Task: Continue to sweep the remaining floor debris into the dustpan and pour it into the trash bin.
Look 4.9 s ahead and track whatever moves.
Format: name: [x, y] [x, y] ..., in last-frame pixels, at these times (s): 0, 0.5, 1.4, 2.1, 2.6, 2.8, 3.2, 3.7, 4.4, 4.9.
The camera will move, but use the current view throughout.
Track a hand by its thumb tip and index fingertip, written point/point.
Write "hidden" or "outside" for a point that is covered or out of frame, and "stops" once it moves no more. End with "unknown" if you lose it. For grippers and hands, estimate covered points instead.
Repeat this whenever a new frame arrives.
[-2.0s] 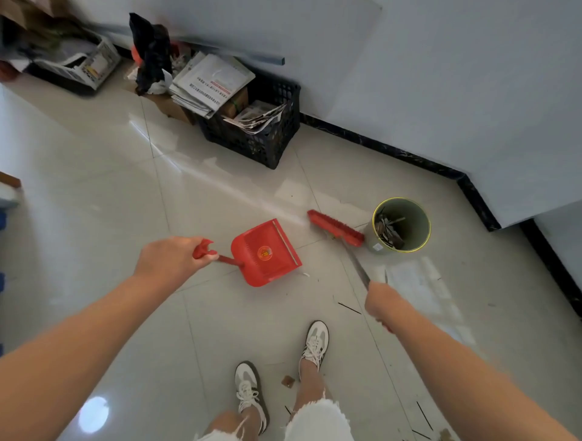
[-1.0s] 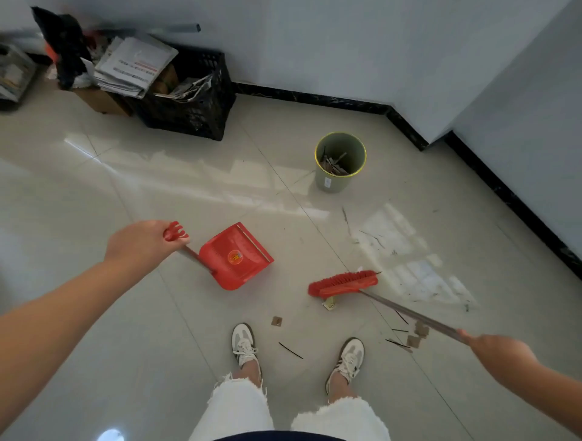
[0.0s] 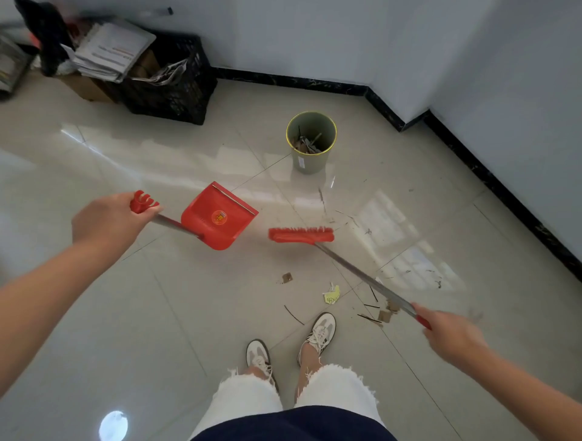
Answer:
red broom with metal handle: [302, 236] [265, 279] hidden [384, 168] [414, 168] [428, 168] [457, 168] [435, 194] [454, 270] [442, 310]
red long-handled dustpan: [219, 216] [186, 271] [342, 267] [350, 223] [319, 197] [316, 194] [360, 199] [382, 205] [376, 222] [367, 228]
paper, cardboard and twig scraps: [379, 310] [379, 310] [379, 310] [379, 310] [379, 310] [382, 308] [390, 304] stops
left hand: [160, 206]/[139, 219] [133, 252]/[116, 260] [310, 244]/[291, 242] [311, 209]/[304, 202] [284, 190]/[275, 184] [287, 186]/[277, 183] [324, 188]/[312, 186] [355, 193]/[342, 187] [361, 185]/[358, 176] [368, 205]/[356, 192]
right hand: [419, 325]/[406, 307] [375, 360]/[366, 341] unknown

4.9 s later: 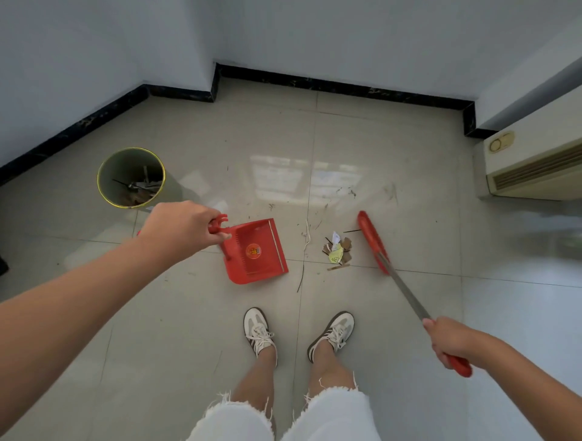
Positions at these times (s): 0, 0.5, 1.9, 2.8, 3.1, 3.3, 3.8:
red broom with metal handle: [374, 242] [261, 246] [265, 292] [365, 286] [304, 289] [269, 302] [346, 232]
red long-handled dustpan: [254, 251] [242, 254] [220, 292] [248, 288] [258, 287] [256, 285] [220, 284]
paper, cardboard and twig scraps: [337, 251] [265, 261] [232, 288] [262, 285] [266, 283] [262, 280] [238, 279]
left hand: [231, 231]/[210, 228] [219, 236]/[201, 232] [183, 287]/[162, 283] [241, 281]/[220, 282] [248, 282]/[228, 282] [235, 285]/[217, 282] [137, 291]/[122, 291]
right hand: [433, 328]/[438, 355] [327, 338]/[333, 354] [331, 408]/[320, 403] [417, 374]/[416, 382] [363, 415]/[349, 403] [398, 427]/[376, 394] [434, 327]/[424, 320]

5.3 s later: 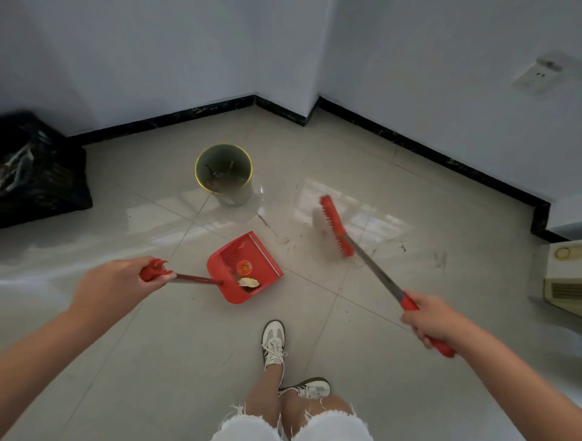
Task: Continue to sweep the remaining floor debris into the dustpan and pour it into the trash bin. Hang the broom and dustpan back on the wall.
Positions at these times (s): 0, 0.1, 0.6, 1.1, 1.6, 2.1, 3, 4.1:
red broom with metal handle: [337, 225] [346, 222] [210, 280] [301, 254] [364, 281] [307, 284] [295, 274] [327, 267]
red long-handled dustpan: [244, 267] [229, 267] [214, 268] [188, 294] [223, 226] [217, 182] [151, 168] [286, 277]
paper, cardboard and twig scraps: [248, 284] [236, 281] [231, 286] [225, 290] [272, 196] [252, 154] hidden [225, 184]
left hand: [171, 275]/[158, 274] [168, 274]/[155, 272] [161, 285]/[149, 282] [130, 276]/[109, 276] outside [70, 306]/[69, 333] [130, 333]/[140, 346] [274, 284]/[259, 275]
right hand: [409, 317]/[396, 305] [392, 293]/[385, 288] [306, 358]/[284, 342] [439, 368]/[418, 350] [465, 344]/[465, 343] [439, 330]/[431, 324] [423, 305]/[424, 299] [375, 320]/[377, 315]

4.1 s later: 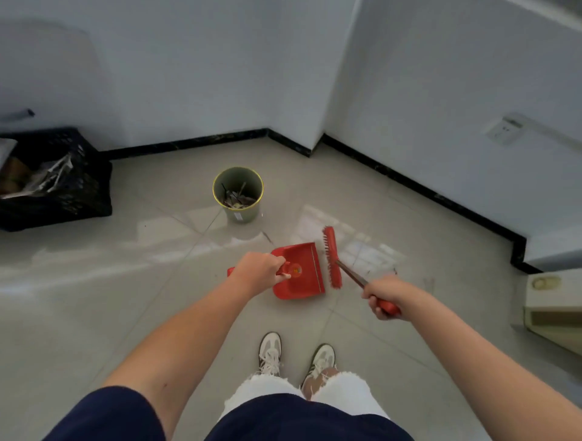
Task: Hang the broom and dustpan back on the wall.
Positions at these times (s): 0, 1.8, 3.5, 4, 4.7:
red broom with metal handle: [333, 258] [321, 245] outside outside outside
red long-handled dustpan: [297, 270] [330, 258] hidden hidden outside
left hand: [288, 274]/[275, 268] [305, 287]/[313, 277] unknown
right hand: [369, 301]/[370, 295] [317, 280]/[316, 292] outside outside outside

